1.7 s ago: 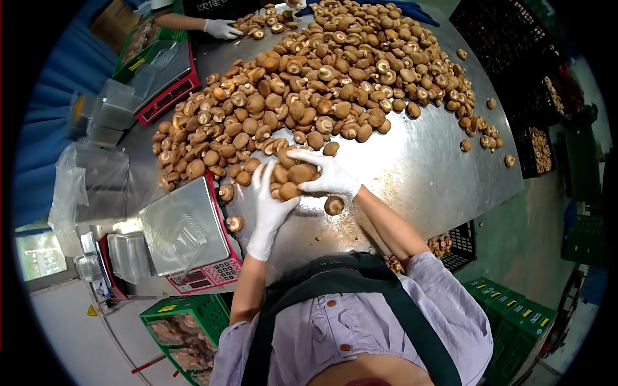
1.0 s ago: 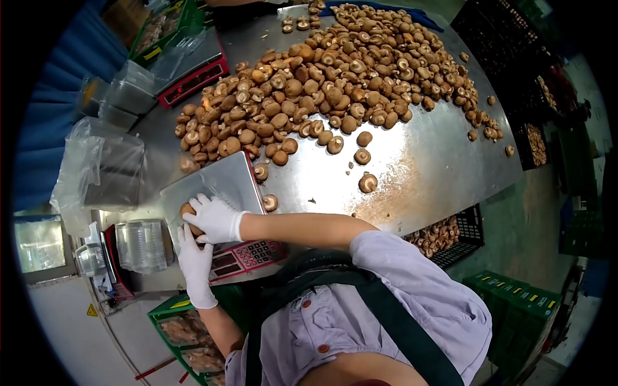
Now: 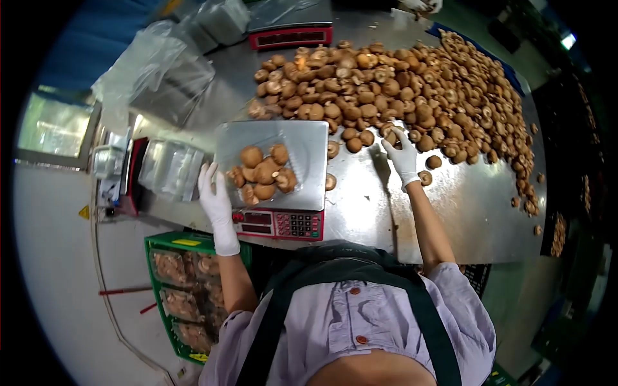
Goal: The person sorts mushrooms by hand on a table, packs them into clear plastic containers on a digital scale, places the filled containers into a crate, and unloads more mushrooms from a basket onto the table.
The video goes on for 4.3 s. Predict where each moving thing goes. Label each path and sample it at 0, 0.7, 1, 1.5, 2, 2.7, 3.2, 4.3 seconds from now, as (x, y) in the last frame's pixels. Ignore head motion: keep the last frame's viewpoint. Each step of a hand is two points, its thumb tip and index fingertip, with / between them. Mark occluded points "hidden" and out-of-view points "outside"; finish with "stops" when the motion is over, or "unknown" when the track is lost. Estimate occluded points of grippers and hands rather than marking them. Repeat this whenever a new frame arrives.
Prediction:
clear plastic clamshell container: (263, 172) (263, 172) (263, 172) (263, 169) (258, 173) (263, 166) (286, 235) (208, 362)
handful of brown mushrooms: (262, 174) (262, 174) (262, 174) (262, 174) (262, 174) (261, 172) (278, 241) (203, 368)
brown mushroom: (391, 137) (251, 156) (265, 171) (265, 171) (265, 171) (273, 168) hidden hidden
brown mushroom: hidden hidden (354, 139) (297, 157) (246, 176) (258, 177) (280, 250) hidden
left hand: (219, 174)/(214, 165) (202, 181)/(209, 172) (179, 180)/(184, 173) (207, 137)/(211, 133) (184, 157)/(199, 144) (239, 206)/(237, 201) (254, 247)/(234, 242) (211, 369)/(201, 354)
right hand: (381, 144)/(390, 133) (247, 172)/(242, 154) (366, 125)/(349, 125) (289, 164)/(290, 140) (302, 155)/(300, 136) (305, 181)/(306, 177) (316, 211)/(308, 211) (268, 278)/(265, 275)

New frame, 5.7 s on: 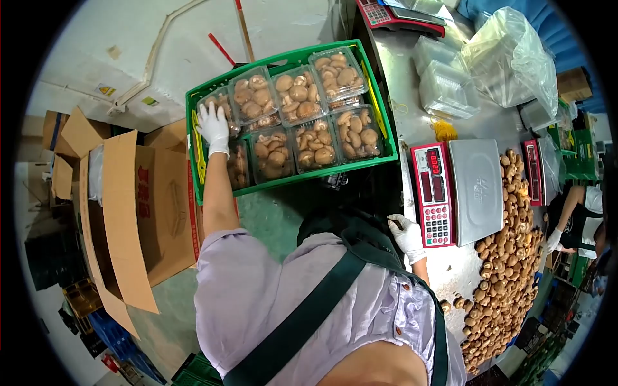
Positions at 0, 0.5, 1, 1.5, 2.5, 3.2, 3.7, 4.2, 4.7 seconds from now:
clear plastic clamshell container: (216, 112) (245, 90) hidden hidden hidden hidden hidden hidden hidden
clear plastic clamshell container: hidden hidden (461, 95) (446, 83) (454, 90) (486, 198) (497, 233) (493, 219) (494, 219)
brown mushroom: hidden hidden hidden hidden hidden (485, 275) (446, 339) (373, 377) hidden
left hand: (222, 108)/(211, 102) (265, 74)/(258, 66) (453, 107)/(451, 96) (443, 81)/(437, 77) (455, 70)/(449, 68) (467, 202)/(476, 201) (481, 256)/(492, 255) (483, 225)/(494, 221) (527, 353)/(541, 352)
right hand: (390, 222)/(391, 218) (402, 234)/(402, 231) (417, 274)/(414, 270) (413, 291)/(412, 287) (454, 297)/(451, 293) (484, 277)/(487, 274) (448, 343)/(450, 340) (377, 379)/(375, 379) (423, 379)/(423, 379)

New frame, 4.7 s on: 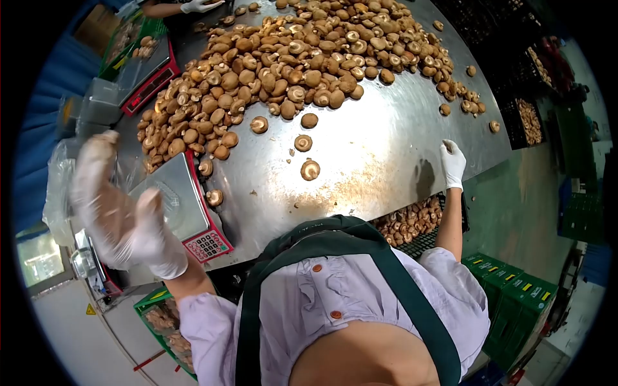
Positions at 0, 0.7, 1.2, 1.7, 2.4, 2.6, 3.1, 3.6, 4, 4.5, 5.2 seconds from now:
bunch of brown mushrooms: hidden hidden hidden hidden (291, 86) (301, 82) (293, 108) (286, 151) (298, 146) stops
right hand: (443, 145)/(444, 140) (428, 151)/(428, 147) (417, 140)/(416, 137) (402, 126)/(400, 123) (327, 78)/(339, 70) (323, 82)/(335, 72) (301, 114)/(310, 92) (301, 152)/(299, 128) (346, 115)/(349, 106) (364, 81)/(370, 74) (310, 104)/(309, 96)

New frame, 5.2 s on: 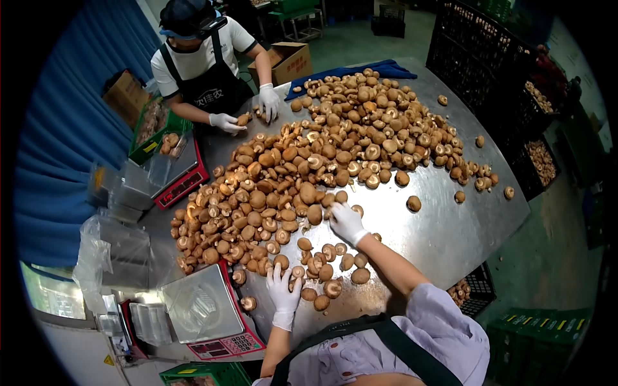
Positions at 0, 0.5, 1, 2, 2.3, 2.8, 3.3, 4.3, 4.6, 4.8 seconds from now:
handful of brown mushrooms: hidden (334, 161) (326, 176) (410, 234) (467, 272) hidden hidden hidden hidden hidden
handful of brown mushrooms: hidden hidden hidden hidden hidden hidden hidden (344, 253) (324, 259) (324, 258)
left hand: (299, 280)/(290, 271) (298, 279)/(290, 271) (297, 279)/(289, 272) (297, 279)/(290, 272) (296, 279)/(290, 272) (298, 282)/(290, 272) (288, 308)/(270, 294) (271, 289)/(260, 280) (314, 281)/(306, 264) (313, 282)/(306, 266)
right hand: (332, 220)/(331, 213) (332, 172)/(326, 162) (321, 194)/(324, 185) (417, 232)/(407, 226) (477, 265)/(465, 261) (438, 255)/(440, 251) (333, 263)/(326, 245) (342, 254)/(339, 247) (329, 264)/(317, 258) (329, 265)/(317, 261)

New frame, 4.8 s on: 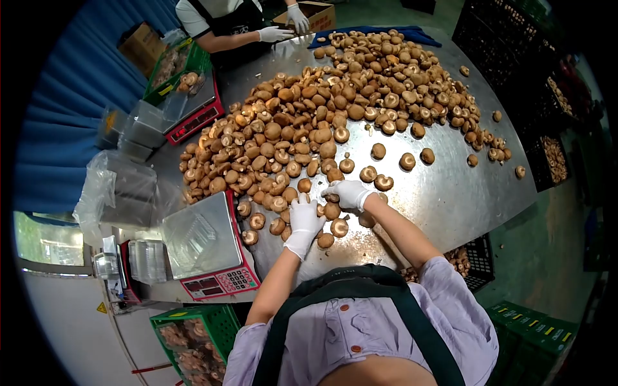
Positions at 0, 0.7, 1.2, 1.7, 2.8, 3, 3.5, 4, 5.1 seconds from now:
handful of brown mushrooms: (333, 194) (366, 203) hidden hidden hidden hidden hidden hidden hidden
brown mushroom: (383, 182) (383, 182) (383, 182) (380, 181) (367, 216) (367, 215) (463, 252) hidden hidden
left hand: (319, 218)/(315, 200) (340, 206)/(337, 198) (430, 271)/(442, 253) (314, 240)/(311, 221) (338, 237)/(333, 216) (326, 246)/(319, 231) (313, 189)/(305, 173) (348, 222)/(346, 209) (315, 229)/(314, 223)
right hand: (338, 201)/(326, 197) (361, 205)/(361, 193) (470, 259)/(475, 250) (374, 188)/(381, 176) (368, 223)/(366, 209) (368, 221)/(365, 208) (462, 256)/(465, 247) (375, 193)/(376, 185) (323, 171)/(323, 142)

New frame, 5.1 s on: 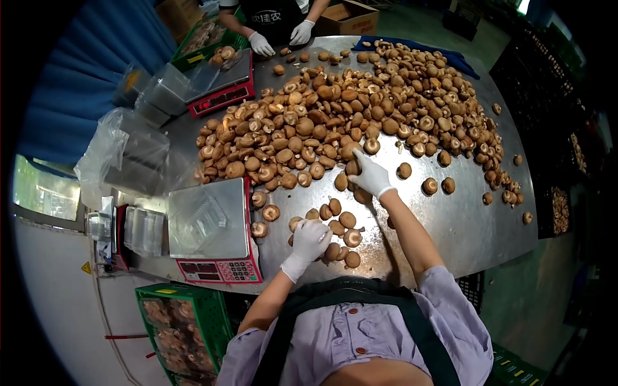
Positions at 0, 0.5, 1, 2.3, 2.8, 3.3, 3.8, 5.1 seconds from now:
handful of brown mushrooms: hidden hidden (358, 158) (425, 249) hidden hidden hidden hidden
left hand: (329, 235)/(330, 229) (333, 194)/(332, 167) (334, 191)/(334, 182) (365, 186)/(360, 162) (368, 176)/(367, 152) (355, 233)/(362, 215) (333, 266)/(328, 237) (300, 238)/(290, 225)
right hand: (349, 179)/(355, 150) (374, 198)/(374, 189) (348, 160)/(351, 148) (440, 240)/(422, 231) (481, 277)/(478, 272) (378, 229)/(373, 222) (429, 259)/(434, 253) (332, 210)/(331, 201)

